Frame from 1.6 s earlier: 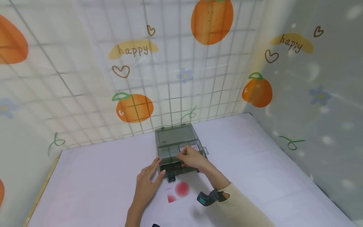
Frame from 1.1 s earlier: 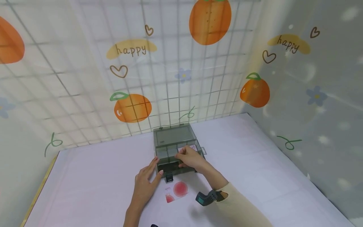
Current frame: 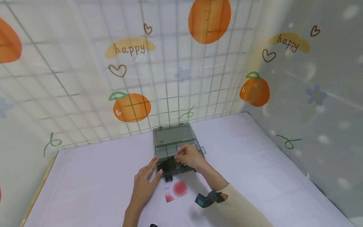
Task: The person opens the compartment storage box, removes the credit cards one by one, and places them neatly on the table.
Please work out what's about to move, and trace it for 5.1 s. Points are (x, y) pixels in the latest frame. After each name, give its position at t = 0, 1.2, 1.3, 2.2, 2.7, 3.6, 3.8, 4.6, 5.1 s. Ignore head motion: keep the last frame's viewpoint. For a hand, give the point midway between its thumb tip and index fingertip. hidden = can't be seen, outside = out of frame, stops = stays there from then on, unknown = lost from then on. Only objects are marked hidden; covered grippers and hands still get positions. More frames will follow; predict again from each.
black credit card: (168, 165) (185, 157) (186, 157) (196, 168) (199, 177) (198, 181) stops
right hand: (175, 155) (190, 153) (192, 154) (203, 168) (204, 174) (205, 179) (205, 178) (205, 179) (210, 166)

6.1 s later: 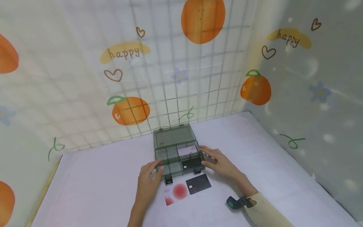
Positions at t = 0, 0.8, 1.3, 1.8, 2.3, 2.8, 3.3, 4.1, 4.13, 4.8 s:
black credit card: (192, 164) (192, 164) (192, 164) (192, 164) (192, 164) (192, 164) (192, 164) (193, 160) (193, 160) (179, 165)
left hand: (162, 163) (180, 157) (180, 157) (180, 156) (181, 157) (180, 156) (179, 156) (187, 160) (186, 160) (170, 168)

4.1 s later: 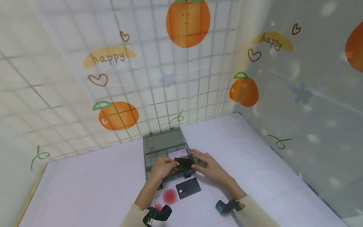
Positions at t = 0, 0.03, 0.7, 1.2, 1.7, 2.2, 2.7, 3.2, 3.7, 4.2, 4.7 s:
black credit card: (183, 164) (183, 163) (168, 169) (168, 191) (170, 212) (170, 214) stops
left hand: (176, 164) (176, 164) (159, 173) (157, 196) (159, 216) (160, 219) (159, 222) (158, 223) (152, 204) (156, 164) (171, 157)

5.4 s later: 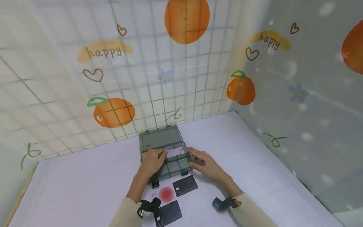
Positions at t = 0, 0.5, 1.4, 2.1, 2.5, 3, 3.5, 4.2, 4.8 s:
pale pink floral credit card: (175, 152) (175, 152) (175, 152) (175, 152) (175, 152) (176, 151) (177, 150) (174, 145) (179, 161)
left hand: (166, 151) (164, 150) (164, 149) (163, 148) (164, 147) (164, 148) (169, 149) (163, 147) (167, 164)

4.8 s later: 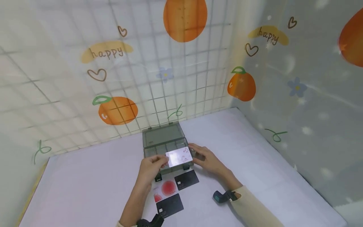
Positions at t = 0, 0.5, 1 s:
pale pink floral credit card: (179, 156) (186, 177) (192, 190)
left hand: (168, 159) (175, 177) (181, 191)

